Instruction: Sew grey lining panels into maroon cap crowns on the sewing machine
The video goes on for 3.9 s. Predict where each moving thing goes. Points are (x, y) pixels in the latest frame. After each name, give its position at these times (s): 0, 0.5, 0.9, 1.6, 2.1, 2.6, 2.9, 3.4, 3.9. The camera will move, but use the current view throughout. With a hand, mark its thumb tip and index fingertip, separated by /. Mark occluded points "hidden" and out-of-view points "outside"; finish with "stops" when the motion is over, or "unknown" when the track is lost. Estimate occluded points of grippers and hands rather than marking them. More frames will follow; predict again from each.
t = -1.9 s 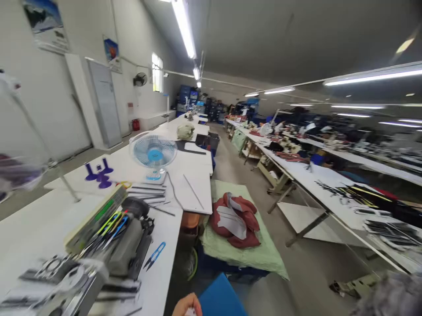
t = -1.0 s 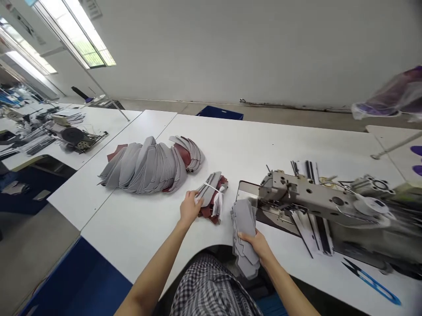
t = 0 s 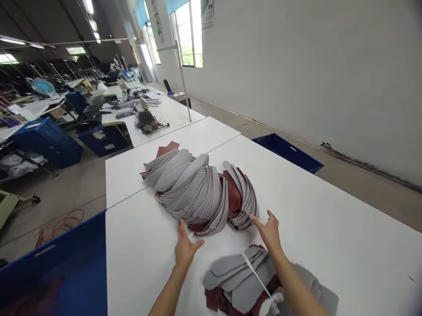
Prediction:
bundle of maroon and grey panels: (241, 281) (241, 281) (241, 281) outside outside outside outside outside outside
large pile of grey and maroon cap crowns: (198, 189) (191, 162) (186, 158) stops
white fabric tie strip: (265, 291) (265, 291) (265, 291) (265, 291) outside outside outside outside (241, 299)
left hand: (198, 238)/(179, 220) (194, 187)/(184, 176) (205, 231)/(202, 218) (231, 310)/(225, 281) outside outside outside/(256, 314) outside/(247, 298) (251, 303)/(250, 302)
right hand: (254, 217)/(268, 213) (222, 185)/(231, 180) (268, 263)/(268, 258) outside outside outside outside outside outside

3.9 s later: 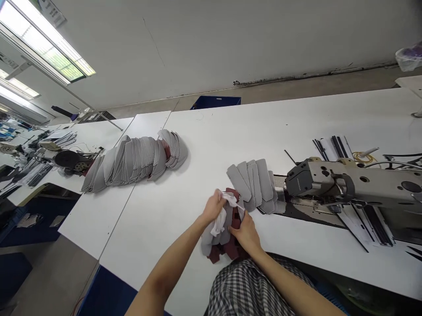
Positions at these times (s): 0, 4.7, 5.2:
bundle of maroon and grey panels: (223, 228) (201, 235) (201, 235)
single maroon panel with grey back: hidden (184, 204) (169, 221)
left hand: (225, 202)/(224, 202) (198, 201)/(197, 201) (156, 204)/(163, 203)

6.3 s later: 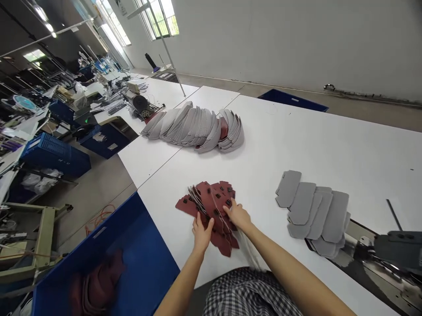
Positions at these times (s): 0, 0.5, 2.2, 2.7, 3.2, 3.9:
bundle of maroon and grey panels: (212, 213) (194, 187) (205, 186) (212, 185) stops
white fabric tie strip: (251, 255) (251, 255) hidden (341, 298) hidden hidden
left hand: (209, 218)/(197, 212) (192, 187)/(186, 183) (200, 163)/(199, 164) (299, 256)/(290, 218) unknown
right hand: (225, 207)/(232, 201) (253, 233)/(253, 232) unknown

